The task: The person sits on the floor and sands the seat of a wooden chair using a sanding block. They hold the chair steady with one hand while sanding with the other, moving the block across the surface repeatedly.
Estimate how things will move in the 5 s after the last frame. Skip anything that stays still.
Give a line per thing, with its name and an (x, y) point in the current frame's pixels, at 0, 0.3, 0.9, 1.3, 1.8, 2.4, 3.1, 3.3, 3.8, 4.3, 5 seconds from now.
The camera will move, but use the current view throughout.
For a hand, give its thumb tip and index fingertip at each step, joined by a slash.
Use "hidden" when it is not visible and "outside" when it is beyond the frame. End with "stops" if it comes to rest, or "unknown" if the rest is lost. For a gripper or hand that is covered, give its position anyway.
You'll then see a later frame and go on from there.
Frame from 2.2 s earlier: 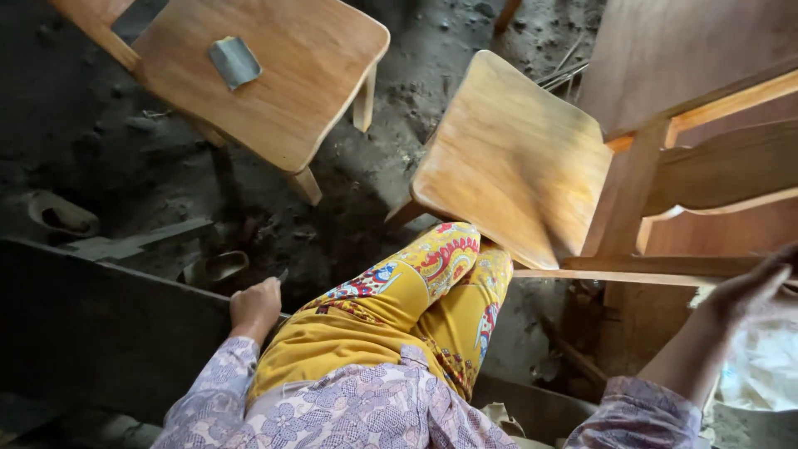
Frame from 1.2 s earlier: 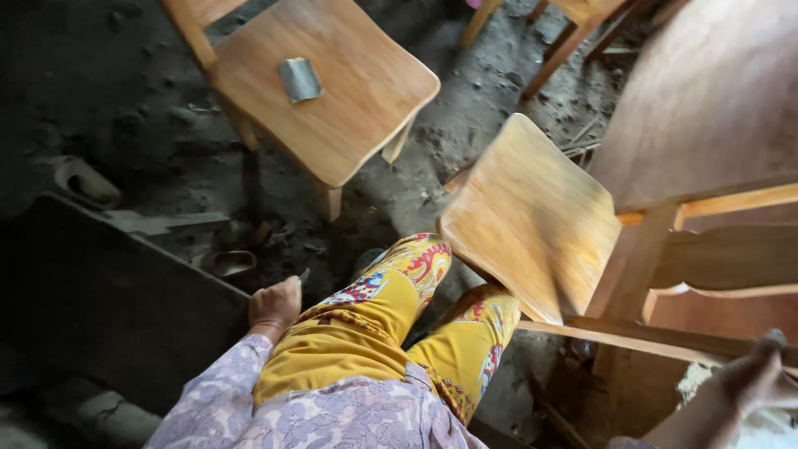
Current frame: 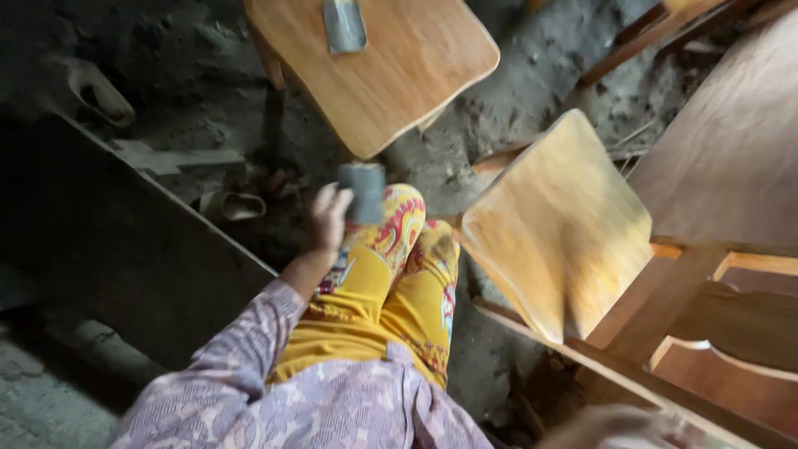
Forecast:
dark gray folded sandpaper pad: (362, 192) (446, 219) (552, 255) (546, 270) (543, 253) (486, 209) (501, 237) (478, 215) (559, 308) (573, 287) (602, 275)
left hand: (348, 190)/(343, 182) (439, 216)/(437, 212) (399, 208)/(403, 203) (395, 204)/(408, 202) (411, 206)/(426, 207) (413, 209)/(427, 209) (411, 210)/(423, 210) (412, 211)/(424, 211) (413, 212)/(425, 212) (412, 211)/(422, 212) (427, 214)/(435, 215)
right hand: (647, 403)/(637, 404) (482, 290)/(499, 280) (553, 245)/(563, 241) (539, 272)/(555, 261) (541, 263)/(547, 250) (475, 213)/(478, 203) (489, 248)/(498, 232) (460, 228)/(463, 210) (548, 309)/(557, 300) (572, 274)/(576, 276) (593, 276)/(602, 266)

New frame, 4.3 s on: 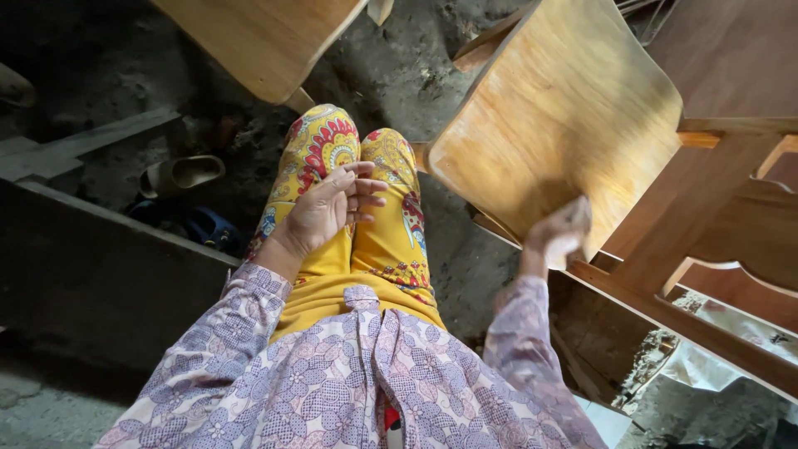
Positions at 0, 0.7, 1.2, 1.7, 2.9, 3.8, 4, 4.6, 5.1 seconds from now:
dark gray folded sandpaper pad: (579, 212) (617, 189) (509, 97) (601, 160) outside (583, 224) (525, 172) (525, 169) (572, 216)
left hand: (353, 173)/(370, 167) (372, 173)/(388, 167) (368, 171)/(389, 165) (371, 172)/(392, 167) (388, 157)/(410, 156) (260, 180)/(289, 162) (192, 199)/(206, 183) (233, 230)/(236, 230) (240, 230)/(237, 233)
right hand: (578, 196)/(583, 198) (606, 191)/(618, 178) (490, 119)/(495, 88) (586, 158)/(608, 146) outside (576, 200)/(592, 206) (517, 171)/(522, 168) (511, 168)/(518, 156) (563, 213)/(575, 204)

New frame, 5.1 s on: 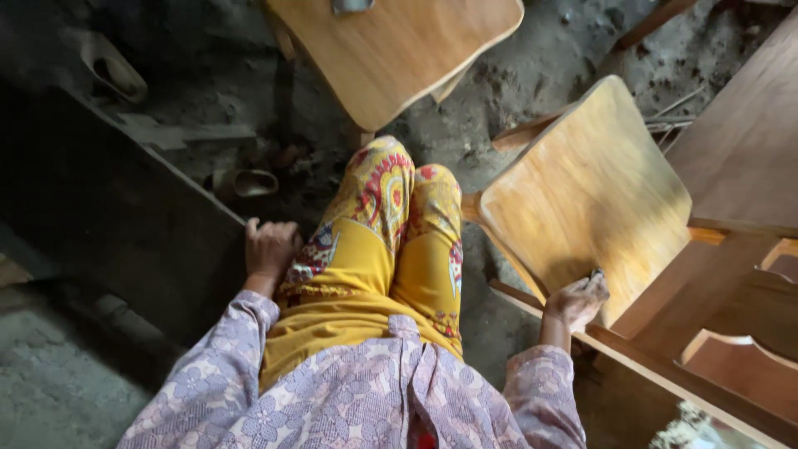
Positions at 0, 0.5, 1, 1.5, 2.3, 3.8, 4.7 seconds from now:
dark gray folded sandpaper pad: (596, 279) (598, 286) (599, 293) (598, 298) (591, 281) (575, 288) (543, 208)
left hand: (297, 233)/(294, 235) (297, 234)/(296, 238) (306, 261)/(306, 252) (283, 231)/(280, 239) (298, 245)/(303, 255) (289, 246)/(284, 252) (279, 249)/(270, 255)
right hand: (588, 275)/(599, 270) (588, 284)/(608, 272) (592, 288)/(609, 277) (587, 295)/(603, 283) (587, 273)/(601, 265) (562, 288)/(575, 278) (556, 218)/(559, 219)

